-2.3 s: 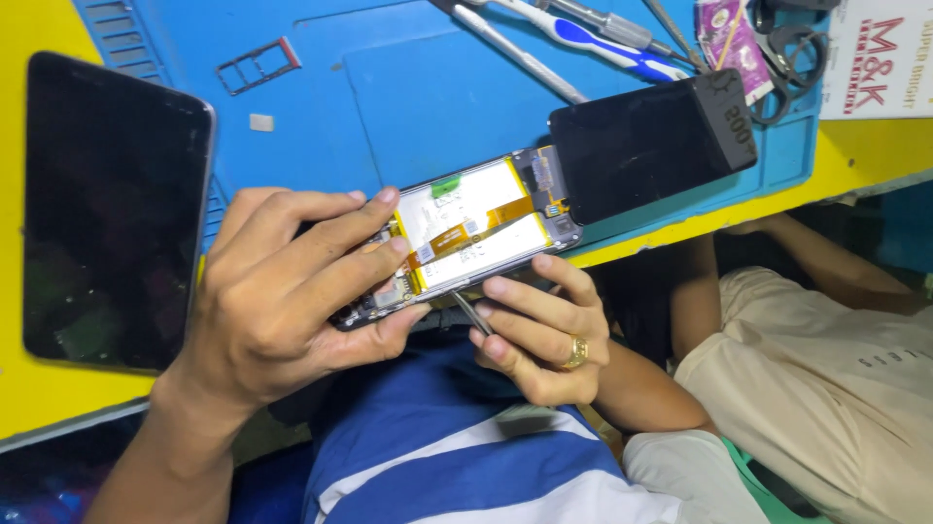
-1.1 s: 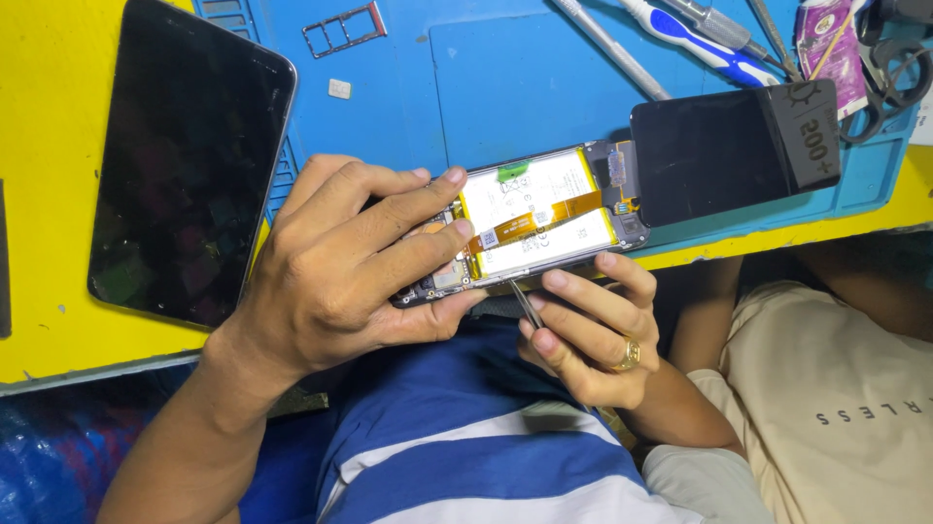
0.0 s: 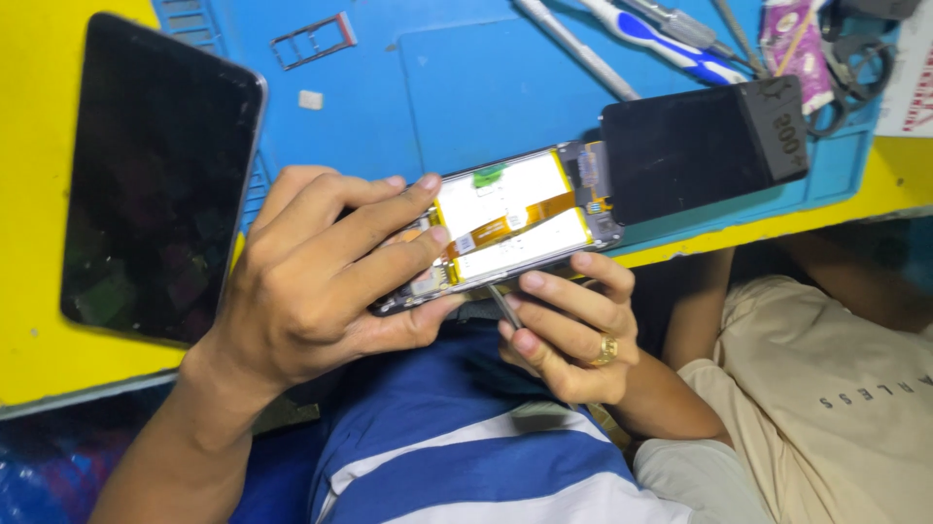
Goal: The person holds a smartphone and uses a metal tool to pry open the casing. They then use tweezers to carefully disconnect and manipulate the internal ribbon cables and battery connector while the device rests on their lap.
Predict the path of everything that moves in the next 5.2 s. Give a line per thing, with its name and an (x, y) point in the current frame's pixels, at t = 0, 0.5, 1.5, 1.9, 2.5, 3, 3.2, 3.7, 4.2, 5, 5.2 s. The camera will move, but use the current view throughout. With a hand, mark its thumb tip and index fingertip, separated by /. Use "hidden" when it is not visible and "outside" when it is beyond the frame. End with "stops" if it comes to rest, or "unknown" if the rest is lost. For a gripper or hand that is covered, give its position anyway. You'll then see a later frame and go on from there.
metal tweezers: (522, 332) (523, 332) (536, 345) (544, 342) (534, 339) (534, 342) (533, 341) (536, 344) (534, 345) (534, 337) (535, 335)
left hand: (462, 292)/(438, 237) (467, 297)/(442, 244) (463, 287)/(434, 235) (461, 289)/(431, 232) (463, 287)/(429, 232) (462, 289)/(431, 234) (462, 290)/(431, 234) (470, 316)/(428, 234) (469, 300)/(427, 234) (463, 279)/(403, 254) (448, 268)/(405, 256)
right hand: (503, 338)/(520, 338) (513, 341)/(523, 342) (511, 332)/(530, 339) (523, 334)/(538, 338) (515, 338)/(525, 335) (516, 337)/(526, 337) (515, 336)/(524, 336) (517, 333)/(527, 336) (515, 331)/(526, 335) stops

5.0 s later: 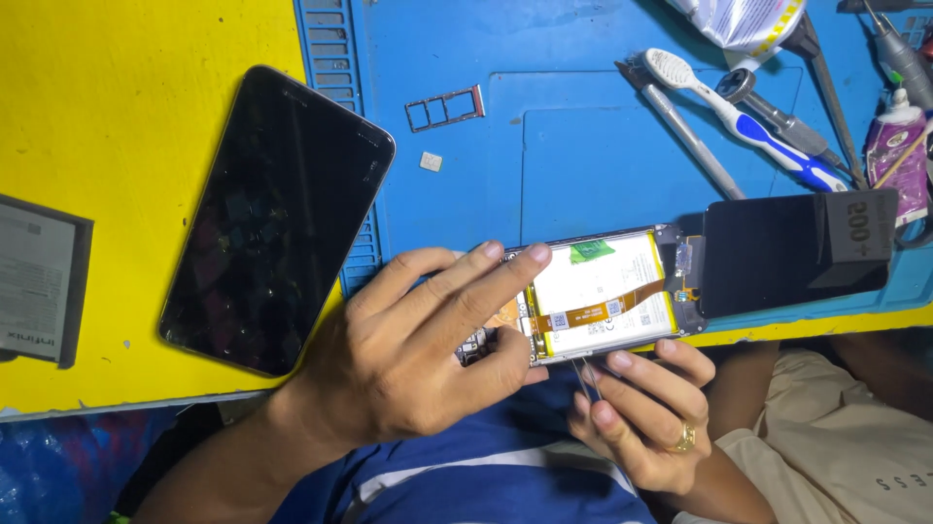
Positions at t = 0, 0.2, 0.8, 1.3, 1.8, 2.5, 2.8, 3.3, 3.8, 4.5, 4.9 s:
metal tweezers: (602, 419) (602, 417) (597, 414) (596, 416) (603, 435) (579, 438) (584, 443) (586, 443) (589, 446) stops
left hand: (567, 378)/(509, 340) (559, 367)/(510, 343) (520, 328)/(503, 349) (514, 323)/(502, 343) (513, 325)/(491, 354) (501, 326)/(487, 353) (501, 327)/(488, 353) (503, 326)/(490, 352) (510, 332)/(490, 358) (512, 334)/(492, 359) (516, 337)/(489, 361)
right hand: (582, 401)/(600, 410) (581, 400)/(600, 408) (577, 397)/(593, 404) (574, 395)/(590, 400) (562, 410)/(582, 411) (533, 404)/(548, 399) (532, 402)/(552, 403) (535, 401)/(556, 407) (535, 399)/(561, 410) stops

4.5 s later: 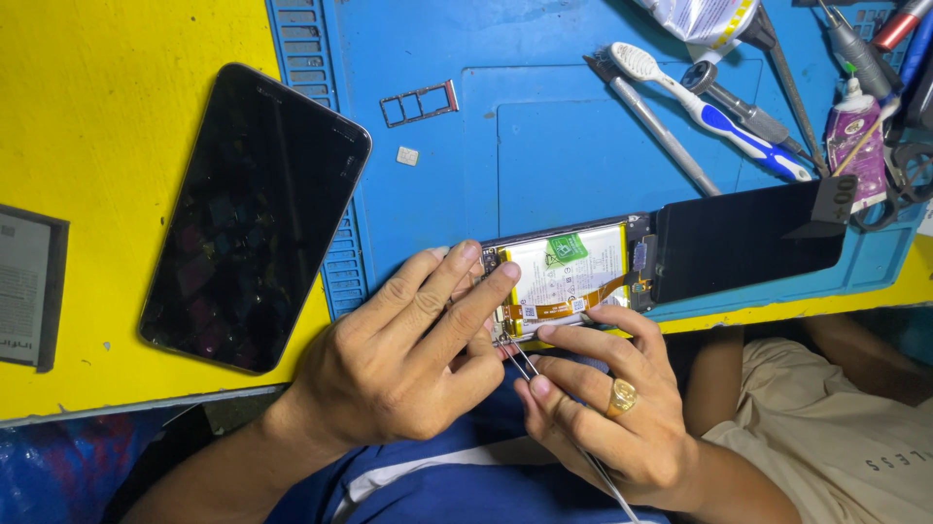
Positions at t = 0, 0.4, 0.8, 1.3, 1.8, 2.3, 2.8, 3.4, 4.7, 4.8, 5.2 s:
opened smartphone body with exposed battery: (539, 284) (539, 284) (542, 282) (550, 283) (551, 282) (551, 287) (561, 291) (561, 297) (530, 282) (533, 282) (547, 279)
black display panel with orange ribbon cable: (752, 239) (752, 239) (752, 239) (752, 239) (752, 239) (752, 239) (775, 239) (784, 226) (752, 187) (756, 190) (758, 192)
metal tweezers: (573, 431) (574, 433) (581, 435) (587, 435) (588, 438) (597, 441) (813, 324) (850, 310) (776, 250) (781, 249) (774, 258)
left hand: (491, 319)/(473, 345) (496, 322)/(471, 348) (513, 330)/(482, 343) (519, 328)/(490, 341) (511, 320)/(489, 346) (529, 339)/(492, 336) (552, 359)/(522, 330) (516, 330)/(510, 328) (493, 338)/(493, 308) (497, 335)/(494, 310) (512, 340)/(502, 313)
right hand: (519, 386)/(545, 396) (520, 385)/(546, 399) (522, 388)/(551, 400) (529, 389)/(557, 401) (528, 387)/(553, 400) (534, 397)/(554, 398) (730, 299)/(755, 288) (800, 258)/(786, 268) (745, 243)/(738, 226) (748, 253)/(739, 229) (740, 241)/(736, 233)

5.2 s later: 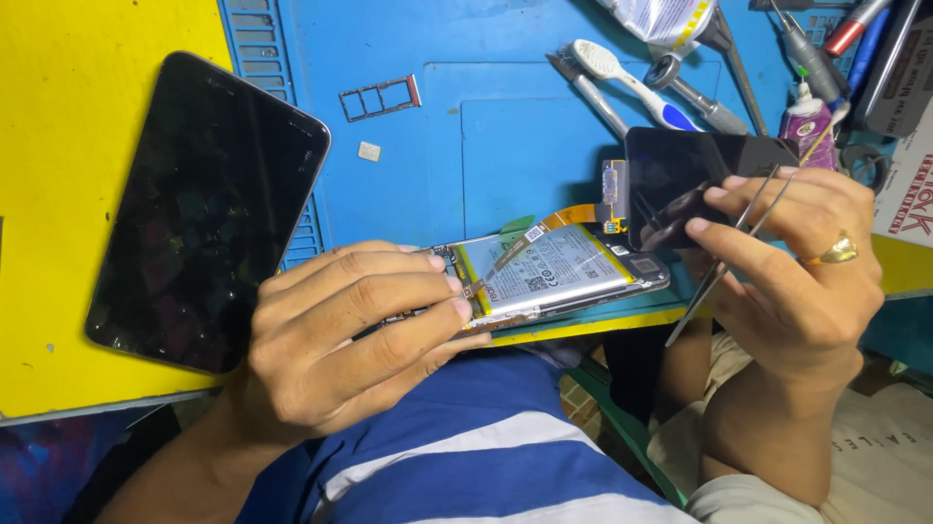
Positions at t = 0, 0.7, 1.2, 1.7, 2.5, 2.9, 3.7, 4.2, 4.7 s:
metal tweezers: (727, 255) (645, 412) (591, 404) (597, 406) (595, 403) (585, 405) stops
left hand: (472, 337)/(462, 311) (467, 340)/(458, 317) (468, 341)/(458, 319) (476, 342)/(462, 323) stops
right hand: (696, 238)/(693, 230) (593, 403)/(626, 391) (549, 399)/(568, 394) (546, 401)/(565, 397) (541, 394)/(563, 394) stops

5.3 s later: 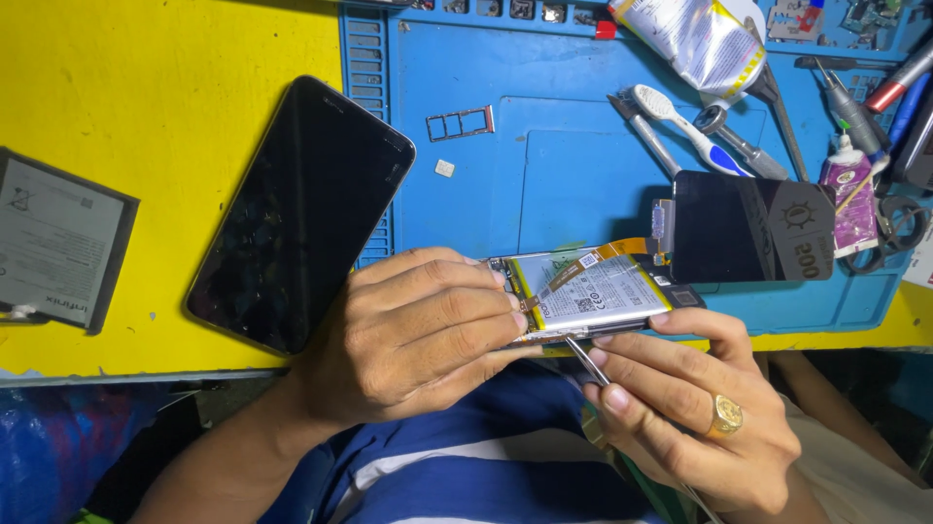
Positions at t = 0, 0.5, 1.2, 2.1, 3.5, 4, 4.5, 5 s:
opened smartphone body with exposed battery: (558, 294) (559, 293) (560, 294) (558, 294) (542, 307) stops
metal tweezers: (637, 422) (637, 421) (629, 412) (633, 422) (589, 421) stops
left hand: (529, 348)/(519, 329) (530, 351)/(520, 330) (532, 345)/(523, 326) (534, 349)/(521, 330) (512, 363)/(496, 330) (510, 365)/(493, 332) stops
right hand: (579, 394)/(608, 399) (578, 396)/(607, 399) (585, 393)/(609, 398) (578, 394)/(604, 400) (559, 411)/(578, 411) stops

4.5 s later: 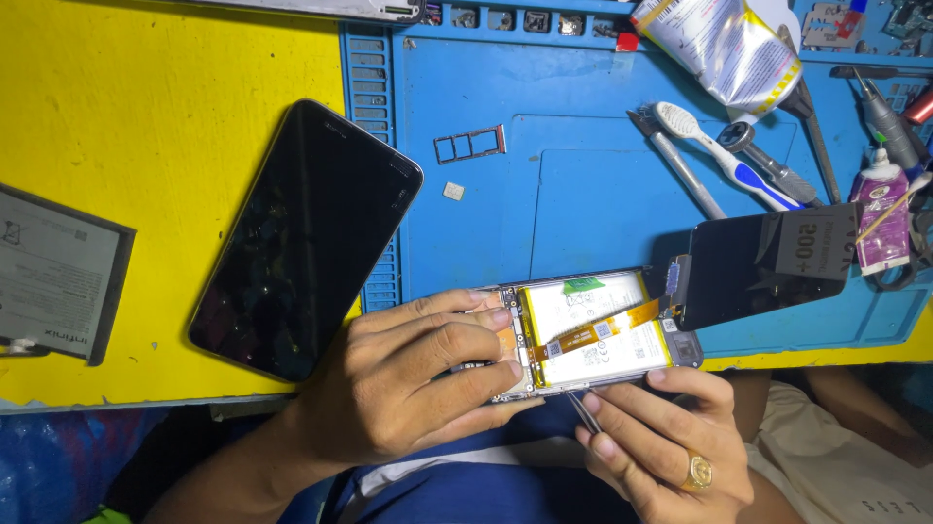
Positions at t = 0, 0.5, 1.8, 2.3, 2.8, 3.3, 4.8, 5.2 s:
opened smartphone body with exposed battery: (561, 336) (560, 337) (569, 332) (560, 336) (563, 341) (577, 353) stops
black display panel with orange ribbon cable: (768, 265) (768, 265) (768, 265) (768, 265) (768, 265) (768, 265) (782, 293) (779, 292)
metal tweezers: (609, 453) (612, 452) (622, 450) (856, 405) (881, 322) (903, 246) hidden hidden
left hand: (531, 401)/(514, 369) (529, 403)/(512, 372) (511, 378)/(515, 377) (505, 388)/(511, 381) (506, 392)/(506, 379) (504, 324)/(493, 364) (536, 343)/(529, 363) (526, 339)/(518, 364)
right hand: (577, 437)/(602, 442) (577, 438)/(599, 442) (599, 455)/(626, 452) outside/(849, 404) (868, 338)/(813, 338) (848, 211)/(851, 206) (738, 343)/(748, 237) (737, 340)/(746, 240)

